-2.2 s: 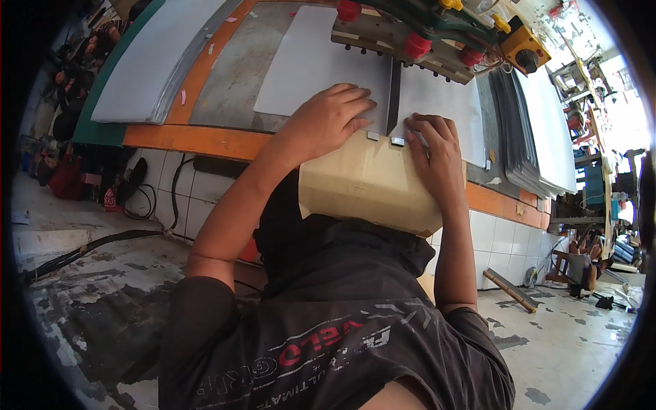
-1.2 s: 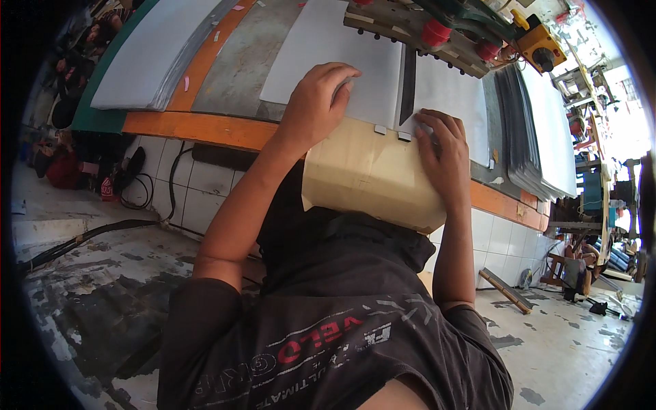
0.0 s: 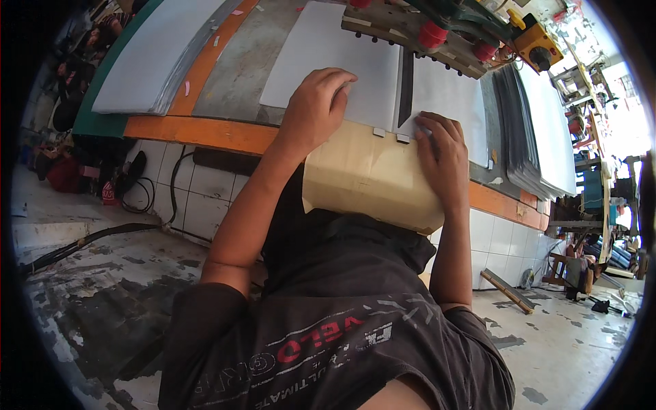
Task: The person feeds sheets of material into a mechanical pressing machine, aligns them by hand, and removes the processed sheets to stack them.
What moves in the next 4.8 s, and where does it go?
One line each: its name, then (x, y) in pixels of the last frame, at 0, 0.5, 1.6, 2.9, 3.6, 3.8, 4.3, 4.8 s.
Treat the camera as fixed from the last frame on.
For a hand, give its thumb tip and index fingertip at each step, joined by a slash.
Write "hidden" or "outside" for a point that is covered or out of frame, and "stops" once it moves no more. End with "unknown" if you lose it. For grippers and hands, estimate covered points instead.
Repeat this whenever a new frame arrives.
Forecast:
left hand: (344, 86)/(352, 75) (333, 75)/(340, 61) (365, 142)/(377, 120) (359, 151)/(374, 127) (350, 106)/(357, 98) (332, 87)/(336, 81) (265, 52)/(252, 47) (285, 45)/(263, 54)
right hand: (423, 131)/(424, 118) (461, 126)/(458, 119) (456, 145)/(454, 137) (454, 151)/(453, 140) (503, 116)/(504, 108) (505, 106)/(503, 98) (496, 95)/(492, 91) (480, 97)/(477, 88)

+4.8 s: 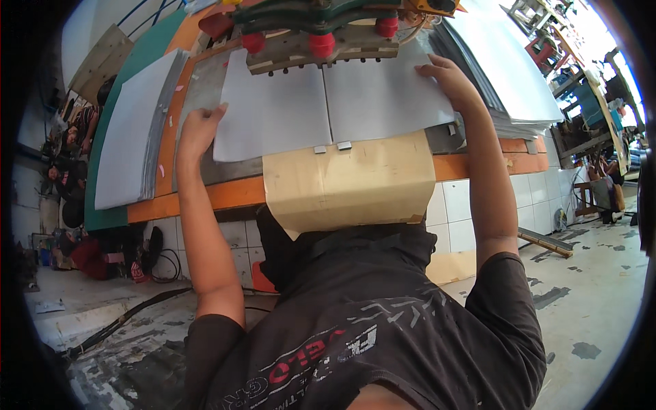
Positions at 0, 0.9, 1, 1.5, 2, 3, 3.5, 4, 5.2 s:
left hand: (224, 103)/(213, 116) (227, 92)/(227, 93) (226, 93)/(227, 94) (213, 90)/(234, 86) (292, 178)/(295, 166) (303, 166)/(310, 155) (300, 166)/(306, 148) (299, 165)/(305, 146) (307, 145)/(297, 133)
right hand: (419, 67)/(416, 58) (420, 66)/(421, 55) (419, 67)/(421, 56) (421, 67)/(420, 61) (420, 66)/(421, 60) (423, 61)/(418, 53) (424, 66)/(419, 55) (423, 69)/(421, 56) (447, 75)/(441, 65)

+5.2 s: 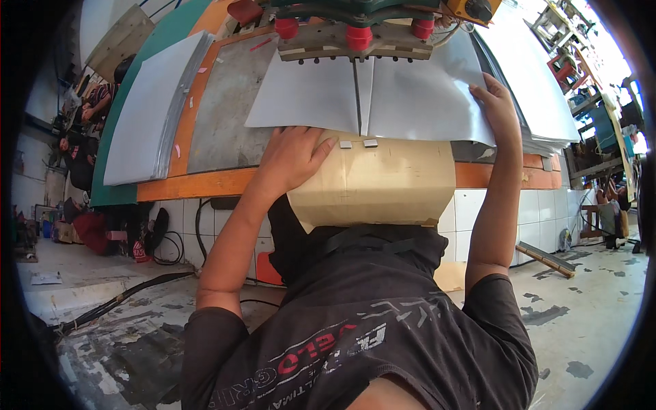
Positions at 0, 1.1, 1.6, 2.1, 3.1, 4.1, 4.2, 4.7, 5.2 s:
white plastic sleeve sheet: (364, 92) (575, 81) (533, 81) stops
left hand: (331, 139)/(321, 126) (328, 139)/(329, 106) stops

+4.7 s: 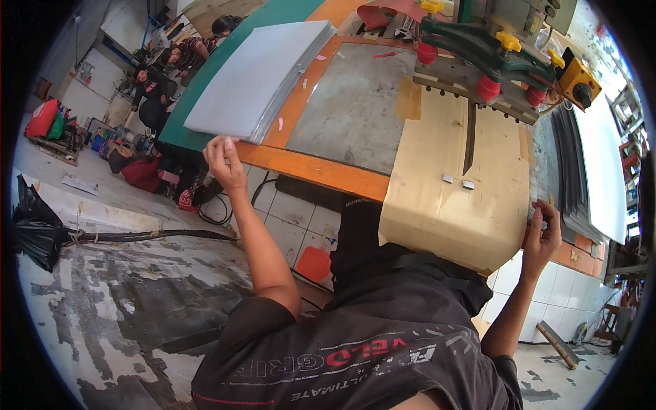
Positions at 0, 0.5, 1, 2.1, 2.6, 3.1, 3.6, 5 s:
left hand: (229, 138)/(236, 134) (231, 128)/(244, 119) (228, 134)/(235, 126) (230, 138)/(233, 130) (229, 139)/(231, 131) (242, 135)/(240, 124) (302, 110)/(301, 103) (279, 109)/(287, 107)
right hand: (541, 208)/(539, 201) (541, 208)/(540, 201) (540, 208)/(539, 202) (591, 224)/(604, 212) (600, 205)/(599, 207) (602, 208)/(602, 198) (598, 209)/(597, 209) (587, 215)/(591, 211)

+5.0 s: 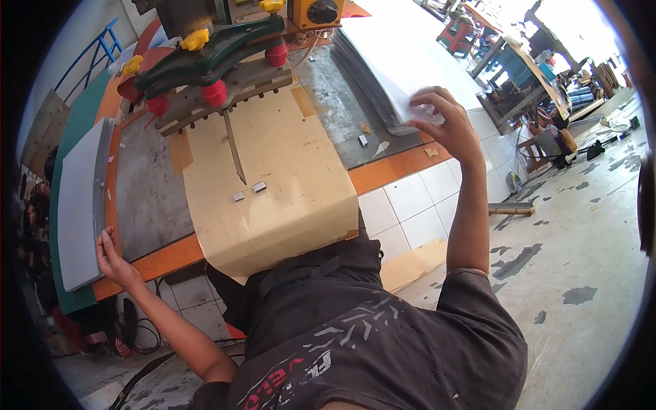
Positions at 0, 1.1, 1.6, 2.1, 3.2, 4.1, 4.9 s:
right hand: (415, 111)/(417, 104) (436, 91)/(431, 84) (419, 107)/(419, 100) (423, 102)/(423, 103) (426, 100)/(421, 87) (432, 90)/(429, 91) (424, 99)/(424, 97)

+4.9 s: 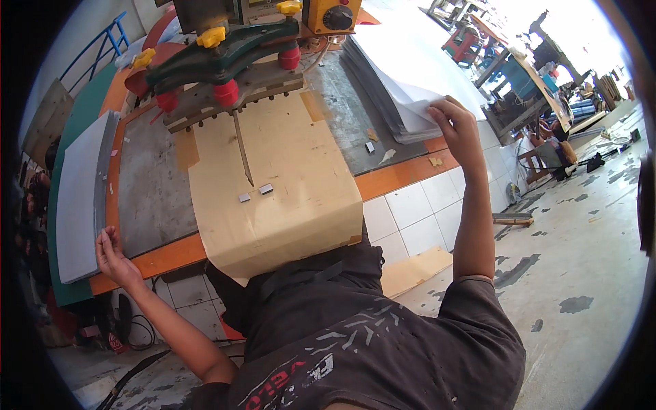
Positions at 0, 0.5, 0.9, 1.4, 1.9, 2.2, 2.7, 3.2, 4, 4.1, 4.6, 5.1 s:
white plastic sleeve sheet: (414, 59) (415, 63) (416, 62) (417, 60) (410, 45) (415, 53) (417, 53) (410, 45) (410, 59) (410, 57) (410, 56) (408, 51)
right hand: (430, 109)/(430, 107) (440, 96)/(439, 96) (434, 115)/(423, 104) (427, 112)/(429, 106) (446, 77)/(447, 78) (458, 65)/(462, 66) (465, 59)/(462, 59) (451, 69)/(454, 56) (430, 115)/(432, 107) (430, 110)/(436, 107) (444, 93)/(435, 102) (447, 86)/(445, 87)

